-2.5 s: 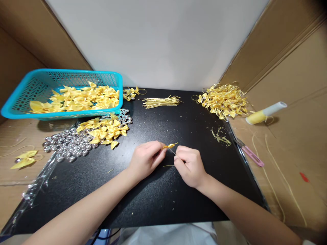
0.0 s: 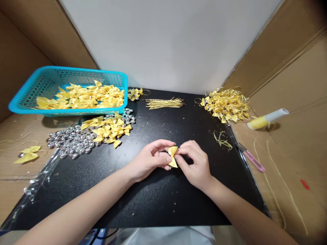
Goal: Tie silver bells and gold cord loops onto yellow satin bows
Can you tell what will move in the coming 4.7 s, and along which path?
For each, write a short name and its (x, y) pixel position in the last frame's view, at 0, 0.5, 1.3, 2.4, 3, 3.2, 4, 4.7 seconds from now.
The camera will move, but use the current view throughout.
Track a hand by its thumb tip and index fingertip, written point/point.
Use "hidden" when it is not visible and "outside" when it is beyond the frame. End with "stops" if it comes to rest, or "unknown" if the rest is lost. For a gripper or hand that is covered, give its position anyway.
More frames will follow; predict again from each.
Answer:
yellow satin bow: (173, 157) (173, 155) (169, 152) (168, 156) (168, 158) (168, 158) (168, 159) (168, 162)
thin gold cord: (178, 155) (178, 162) (179, 165) (177, 164) (176, 164) (177, 164) (177, 164) hidden
left hand: (173, 160)/(174, 146) (175, 158)/(173, 146) (169, 153)/(173, 150) (171, 162)/(175, 144) (171, 161)/(173, 146) (170, 162)/(173, 146) (171, 163)/(174, 147) (172, 166)/(176, 150)
right hand: (176, 153)/(175, 159) (177, 155)/(173, 158) (178, 147)/(176, 142) (178, 153)/(177, 157) (177, 154)/(176, 157) (177, 154)/(176, 158) (177, 155)/(175, 158) (170, 158)/(169, 159)

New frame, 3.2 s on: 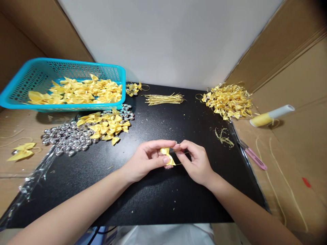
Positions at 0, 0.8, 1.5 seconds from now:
right hand: (177, 152)/(176, 155) (177, 152)/(175, 156) (170, 156)/(169, 156)

